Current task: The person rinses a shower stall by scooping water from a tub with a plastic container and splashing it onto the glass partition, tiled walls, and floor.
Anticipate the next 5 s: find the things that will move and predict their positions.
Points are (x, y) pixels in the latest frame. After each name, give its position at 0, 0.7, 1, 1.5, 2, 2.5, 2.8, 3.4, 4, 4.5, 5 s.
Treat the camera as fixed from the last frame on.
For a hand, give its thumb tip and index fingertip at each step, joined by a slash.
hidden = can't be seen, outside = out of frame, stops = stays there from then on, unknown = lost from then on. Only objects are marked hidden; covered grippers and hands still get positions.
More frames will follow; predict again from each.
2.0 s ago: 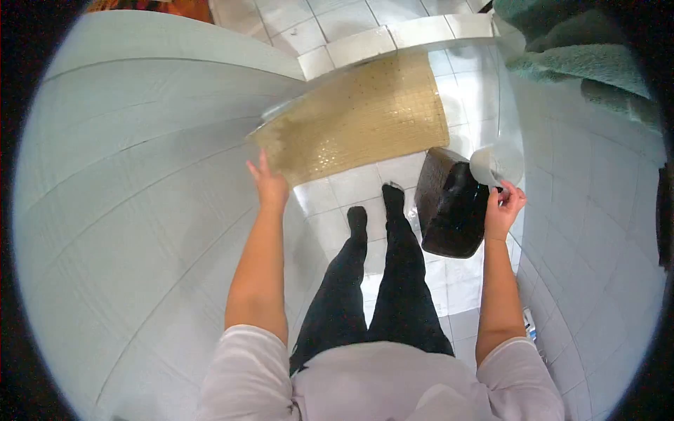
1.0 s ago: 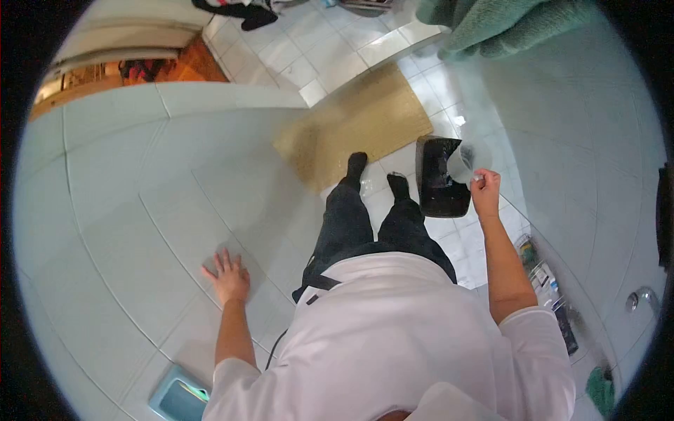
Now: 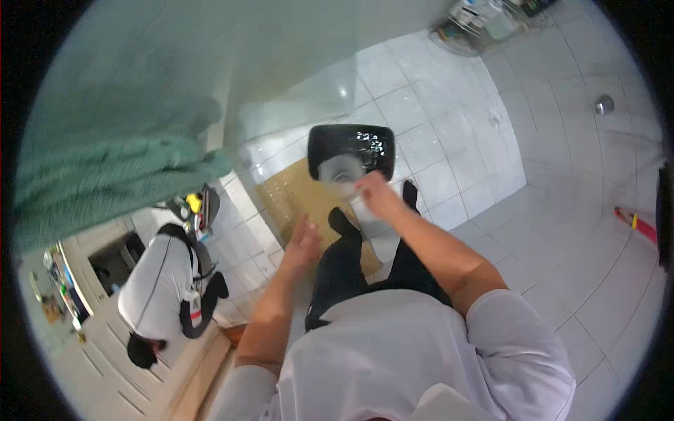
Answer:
black plastic tub: (352, 149) (347, 158) (362, 157) (425, 147) stops
translucent plastic jug: (341, 176) (302, 224) (302, 217) (298, 241) (212, 346) (215, 407) (210, 411) (215, 410) (215, 410) (209, 406) (209, 405)
left hand: (316, 227)/(309, 212) (293, 234)/(288, 229) (297, 231)/(287, 223) (293, 254)/(283, 246) (204, 361)/(200, 359) outside outside outside outside outside outside
right hand: (367, 191)/(360, 186) (388, 155)/(393, 148) (404, 149)/(404, 140) (478, 148)/(483, 135) (508, 156)/(509, 145) (459, 115)/(451, 100) (472, 134)/(465, 122) (432, 140)/(424, 127) (454, 137)/(449, 125) (332, 38)/outside (304, 33)/(311, 9)

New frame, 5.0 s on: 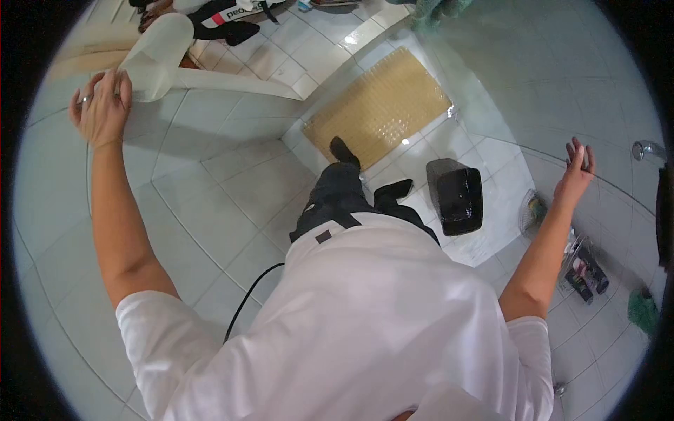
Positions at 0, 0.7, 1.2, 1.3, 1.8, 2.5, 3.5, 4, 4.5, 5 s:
translucent plastic jug: (157, 57) (154, 55) (156, 56) (157, 53) (160, 46) (161, 46) (158, 50) (263, 42) (427, 116) (452, 148)
left hand: (122, 75)/(113, 71) (123, 71)/(114, 67) (124, 69)/(115, 70) (124, 69)/(116, 69) (127, 58)/(118, 59) (127, 59)/(119, 57) (127, 63)/(120, 60) (231, 43)/(229, 40) (430, 98)/(428, 94) (441, 140)/(441, 139)

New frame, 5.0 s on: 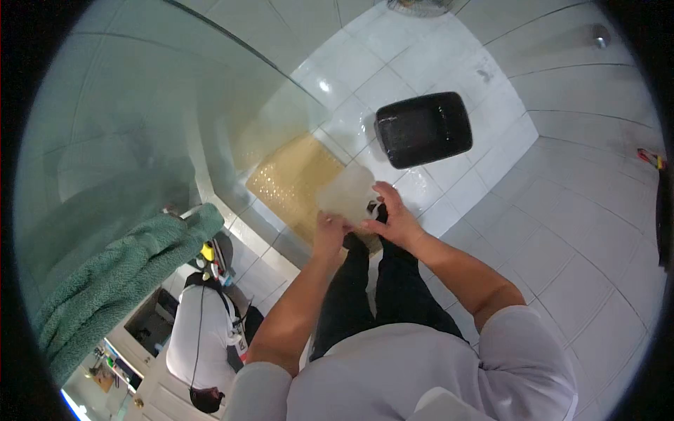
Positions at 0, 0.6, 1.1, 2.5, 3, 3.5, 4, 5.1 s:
black plastic tub: (423, 129) (423, 129) (423, 129) (423, 129) (423, 129) (423, 129) (423, 129) (394, 134)
translucent plastic jug: (348, 197) (434, 128) (402, 127) (350, 179) (357, 154) (418, 126) (411, 123) (361, 280)
left hand: (340, 211)/(338, 208) (339, 203)/(339, 205) (315, 217)/(317, 218) (305, 281)/(307, 281) (307, 274)/(309, 275) (312, 267)/(312, 268) (336, 231)/(335, 232) (384, 185)/(395, 168)
right hand: (366, 217)/(377, 189) (433, 132)/(436, 130) (418, 138)/(420, 145) (343, 190)/(347, 187) (365, 169)/(368, 166) (414, 135)/(416, 134) (427, 137)/(424, 136) (361, 290)/(356, 288)

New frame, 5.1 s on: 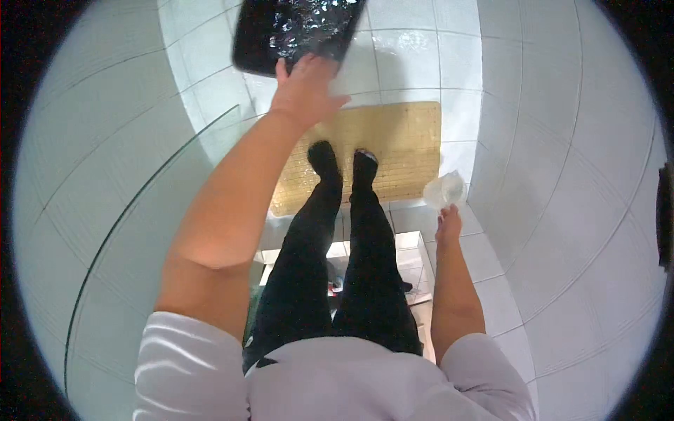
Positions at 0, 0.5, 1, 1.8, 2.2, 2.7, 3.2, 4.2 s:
black plastic tub: (298, 29) (290, 31) (296, 18) (309, 11) (312, 15) (320, 15) (309, 15) (303, 15)
translucent plastic jug: (444, 191) (420, 178) (429, 175) (444, 36) outside (287, 19) (413, 39) (488, 42)
left hand: (344, 90)/(333, 58) (335, 64)/(329, 42) (328, 65)/(325, 39) (329, 65)/(335, 49) (330, 66)/(334, 54) (332, 69)/(334, 57) (330, 72)/(334, 54) (327, 67)/(329, 55)
right hand: (452, 203)/(446, 203) (423, 183)/(424, 193) (438, 180)/(435, 188) (459, 54)/(460, 63) outside (307, 7)/(313, 7) (442, 67)/(434, 63) (499, 63)/(500, 64)

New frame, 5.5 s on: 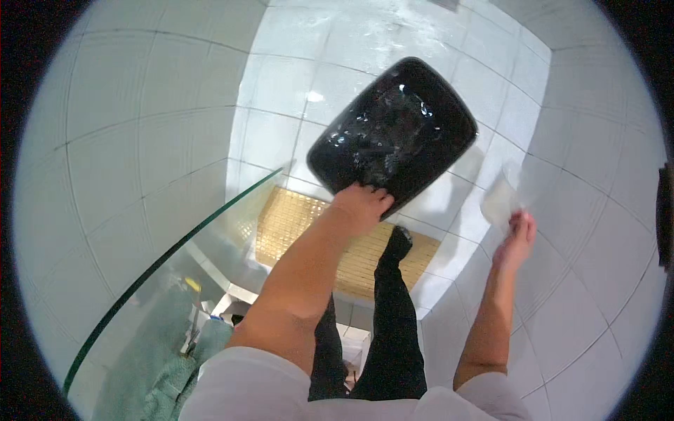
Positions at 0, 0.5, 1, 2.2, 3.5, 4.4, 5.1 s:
black plastic tub: (393, 137) (375, 151) (388, 149) (381, 143) (389, 143) (390, 140) (391, 137)
translucent plastic jug: (501, 203) (264, 87) (353, 119) (360, 154) (347, 199) hidden (375, 107)
right hand: (525, 214)/(519, 211) (301, 47)/(296, 49) (386, 111)/(393, 115) (403, 171)/(404, 166) (361, 229)/(363, 223) (386, 225)/(390, 219) (371, 125)/(374, 123)

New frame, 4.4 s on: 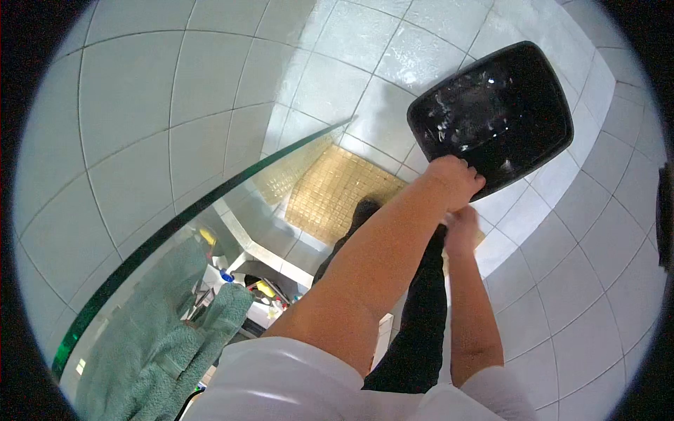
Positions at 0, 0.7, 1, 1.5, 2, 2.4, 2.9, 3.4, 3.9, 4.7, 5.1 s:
black plastic tub: (491, 119) (492, 120) (493, 121) (491, 124) (498, 113) (493, 115) (487, 119) (489, 122) (491, 123) (516, 171) (537, 227)
translucent plastic jug: hidden (476, 79) (476, 100) (463, 84) (319, 2) (444, 27) (552, 4) hidden (488, 92) (512, 150) (540, 216)
left hand: (469, 187)/(472, 178) (470, 184)/(472, 177) (470, 181)/(468, 180) (468, 183)/(467, 177) (468, 177)/(469, 174) (471, 180)/(476, 172) (468, 189)/(470, 182) (468, 188)/(470, 181) (473, 186)/(470, 181) (475, 217)/(471, 213) (490, 260)/(504, 249)
right hand: (457, 208)/(459, 202) (469, 97)/(469, 95) (453, 114)/(454, 112) (508, 106)/(512, 115) outside (480, 83)/(479, 89) unknown

